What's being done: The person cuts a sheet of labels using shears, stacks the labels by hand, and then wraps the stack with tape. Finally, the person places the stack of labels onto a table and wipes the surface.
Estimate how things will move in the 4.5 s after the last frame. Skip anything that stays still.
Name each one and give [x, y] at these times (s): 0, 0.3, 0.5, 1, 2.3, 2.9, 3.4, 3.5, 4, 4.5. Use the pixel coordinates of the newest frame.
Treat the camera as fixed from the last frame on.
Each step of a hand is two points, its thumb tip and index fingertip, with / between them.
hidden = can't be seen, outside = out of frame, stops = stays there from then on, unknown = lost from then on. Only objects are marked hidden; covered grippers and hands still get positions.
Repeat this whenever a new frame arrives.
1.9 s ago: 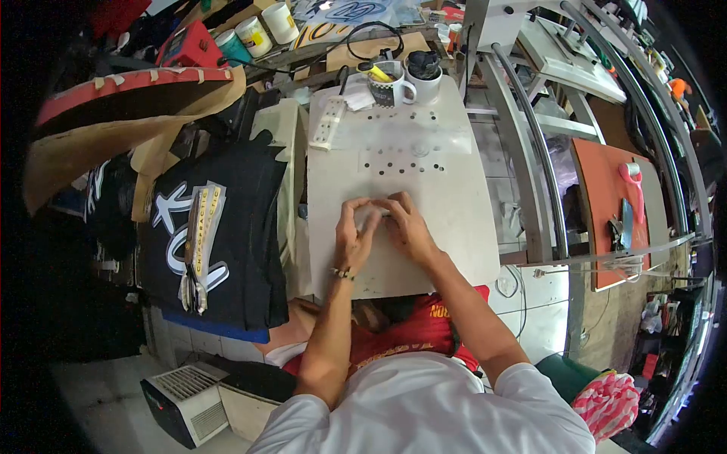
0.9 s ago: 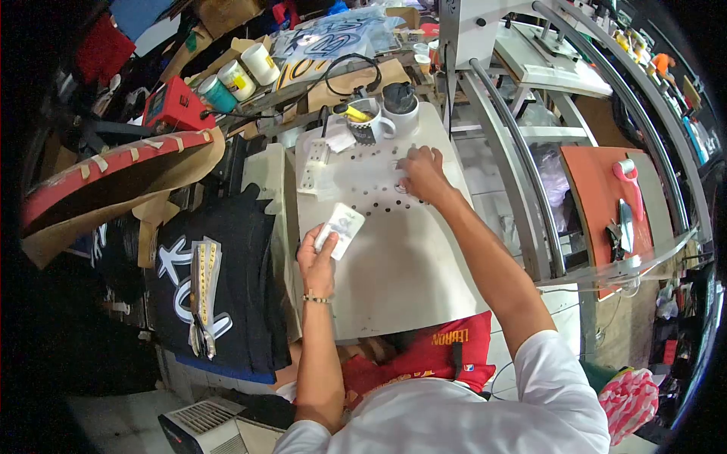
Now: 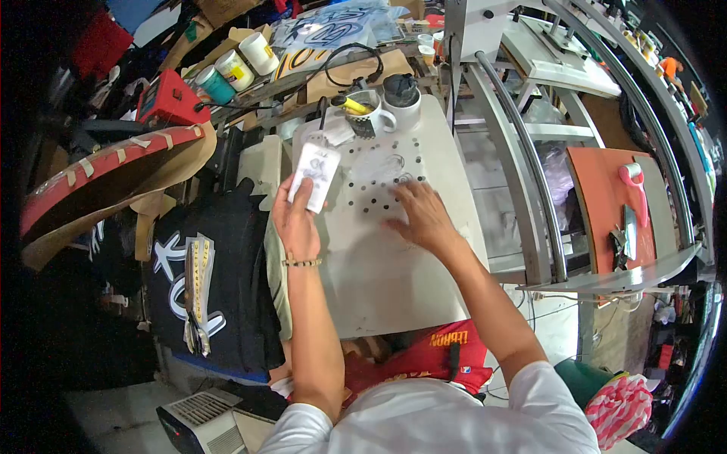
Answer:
stack of white labels: [315, 176] [325, 216] [329, 221] [323, 195] [331, 203] [338, 200] [334, 202] [332, 203] stops
left hand: [306, 178]/[301, 169] [318, 217]/[313, 212] [322, 224]/[317, 217] [317, 199]/[307, 191] [321, 205]/[315, 200] stops
right hand: [389, 220]/[391, 186] [353, 178]/[360, 151] [355, 176]/[362, 164] [377, 160]/[369, 149] [361, 171]/[370, 156] [370, 160]/[375, 149] [373, 154]/[377, 139] [357, 169]/[371, 145] [361, 168]/[370, 155] [436, 119]/[430, 123]

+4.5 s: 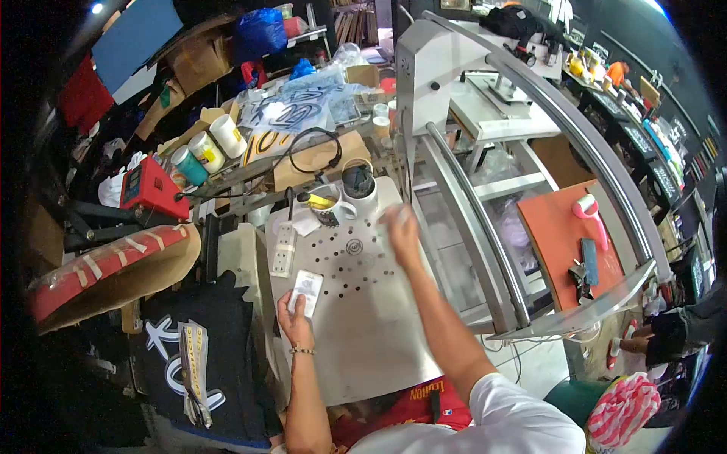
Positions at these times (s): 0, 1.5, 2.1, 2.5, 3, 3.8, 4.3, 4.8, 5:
roll of masking tape: hidden [356, 373] [341, 382] [345, 385] [355, 374] [360, 370] [365, 374] [367, 376] [370, 380]
clear plastic film scraps: hidden [393, 341] [376, 363] [376, 361] [365, 370] stops
left hand: [301, 294]/[294, 289] [339, 368]/[337, 360] [324, 380]/[321, 373] [328, 386]/[325, 379] [337, 377]/[333, 368] [342, 376]/[334, 367] [352, 387]/[346, 373] [353, 388]/[353, 380] [348, 385]/[349, 375]
right hand: [390, 207]/[387, 211] [377, 363]/[373, 344] [376, 386]/[363, 338] [381, 353]/[394, 308] [394, 345]/[392, 333] [376, 373]/[368, 360] [384, 373]/[377, 365] [385, 386]/[379, 379] [382, 382]/[377, 373]

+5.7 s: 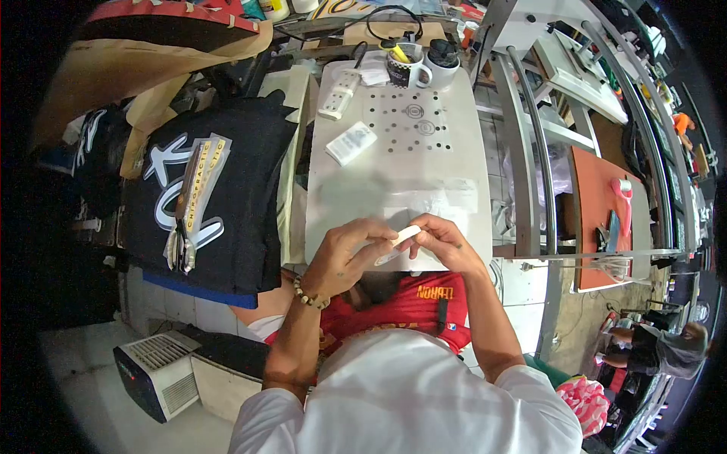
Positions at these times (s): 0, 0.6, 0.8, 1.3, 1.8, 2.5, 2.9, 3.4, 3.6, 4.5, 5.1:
stack of white labels: [351, 143] [348, 144] [347, 144] [349, 146] [349, 148] [350, 154] [351, 148] [367, 167] [377, 179] [375, 182] [376, 191]
roll of masking tape: [398, 243] [350, 254] [339, 267] [340, 269] [341, 268] [341, 263] [342, 249] [340, 209] [343, 207] [346, 220] [347, 223]
left hand: [389, 241]/[389, 236] [349, 255]/[348, 252] [344, 268]/[344, 263] [346, 270]/[345, 263] [346, 270]/[344, 261] [341, 269]/[340, 262] [338, 258]/[338, 250] [339, 185]/[335, 185] [365, 192]/[358, 190] [353, 192]/[352, 196] [353, 200]/[352, 203]
right hand: [417, 231]/[405, 231] [358, 139]/[349, 121] [363, 145]/[349, 128] [362, 147]/[347, 130] [361, 149]/[345, 131] [362, 150]/[347, 136] [360, 153]/[357, 136] [379, 172]/[361, 158] [392, 183]/[364, 164] [395, 184]/[369, 165] [393, 192]/[363, 173]

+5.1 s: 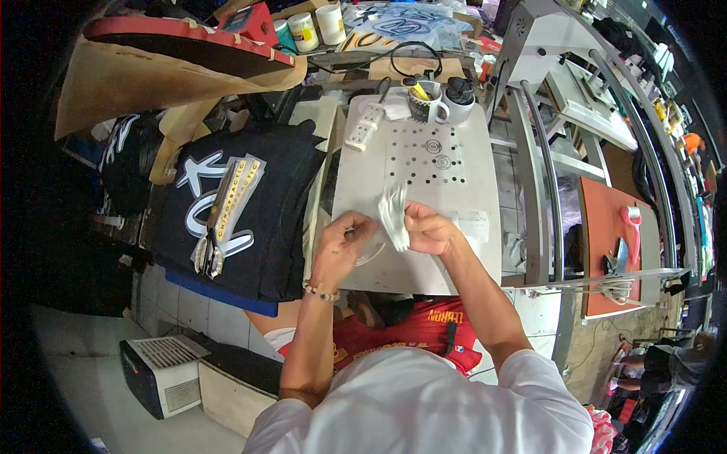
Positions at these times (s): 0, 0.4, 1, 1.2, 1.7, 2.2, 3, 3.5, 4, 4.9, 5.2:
stack of white labels: [394, 217] [382, 213] [418, 201] [413, 200] [413, 199] [416, 198] [388, 215] [385, 218] [394, 223] [405, 213] [405, 219]
roll of masking tape: [367, 244] [360, 232] [361, 239] [364, 231] [363, 243] [375, 251] [372, 247] [368, 244] [367, 241] [374, 236] [383, 227]
left hand: [373, 224]/[372, 227] [369, 223]/[367, 219] [352, 228]/[363, 218] [362, 227]/[366, 220] [364, 223]/[359, 219] [369, 231]/[372, 227] [383, 242]/[379, 234] [385, 236]/[382, 243] [387, 233]/[373, 231] [392, 227]/[386, 212] [396, 229]/[394, 208]
right hand: [409, 219]/[383, 201] [395, 218]/[374, 199] [420, 203]/[414, 185] [412, 209]/[416, 188] [412, 207]/[416, 182] [417, 208]/[421, 184] [399, 234]/[394, 225] [398, 235]/[396, 228] [398, 230]/[403, 210] [411, 215]/[409, 195] [410, 222]/[404, 201]

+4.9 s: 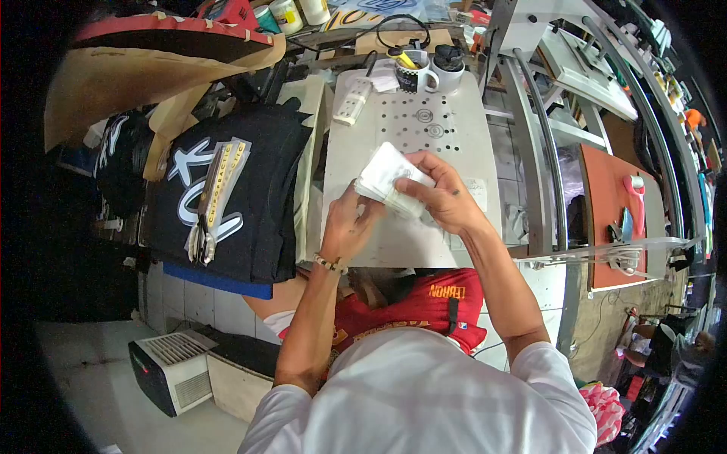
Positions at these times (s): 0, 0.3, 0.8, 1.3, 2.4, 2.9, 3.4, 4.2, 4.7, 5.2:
stack of white labels: [393, 180] [395, 186] [400, 200] [407, 203] [428, 161] [418, 162] [418, 161] [403, 170] [407, 182] [399, 183]
roll of masking tape: [363, 208] [372, 198] [387, 181] [401, 164] [371, 230] [386, 215] [386, 214] [376, 202] [369, 193] [369, 198]
left hand: [382, 197]/[375, 183] [386, 199]/[383, 178] [381, 168]/[393, 165] [399, 162]/[397, 156] [387, 230]/[377, 214] [397, 200]/[404, 205] [396, 198]/[396, 214] [393, 194]/[390, 199] [391, 205]/[386, 200] [389, 205]/[387, 199]
right hand: [399, 182]/[397, 162] [398, 189]/[391, 169] [402, 203]/[401, 178] [409, 201]/[403, 183] [433, 168]/[428, 145] [428, 175]/[422, 153] [429, 174]/[421, 152] [403, 192]/[405, 159] [390, 217]/[389, 181] [394, 201]/[393, 163]

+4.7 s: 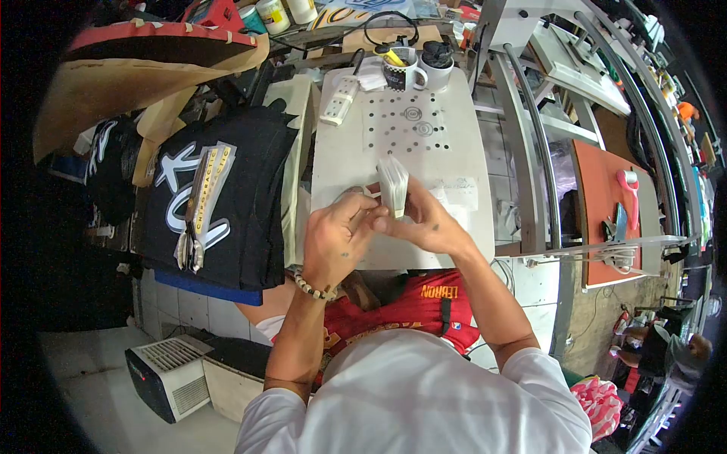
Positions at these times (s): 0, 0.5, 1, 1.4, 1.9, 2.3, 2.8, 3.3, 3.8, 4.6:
stack of white labels: [393, 186] [385, 187] [377, 197] [410, 190] [396, 204] [393, 221] [415, 180] [389, 102] [396, 104] [396, 104]
roll of masking tape: [356, 197] [355, 202] [371, 244] [340, 198] [348, 202] [345, 213] [329, 228] [338, 246] [332, 203] [343, 146]
left hand: [379, 209]/[373, 204] [376, 209]/[374, 203] [372, 207]/[380, 206] [376, 201]/[349, 175] [379, 204]/[360, 178] [368, 218]/[353, 194] [351, 225]/[337, 209] [340, 251]/[343, 230] [343, 211]/[314, 170] [418, 235]/[411, 179]
right hand: [378, 221]/[376, 184] [381, 205]/[380, 165] [381, 216]/[375, 169] [450, 164]/[388, 175] [416, 193]/[389, 200] [407, 221]/[404, 197] [422, 183]/[425, 163] [398, 95]/[412, 77] [463, 195]/[464, 201] [437, 235]/[452, 183]

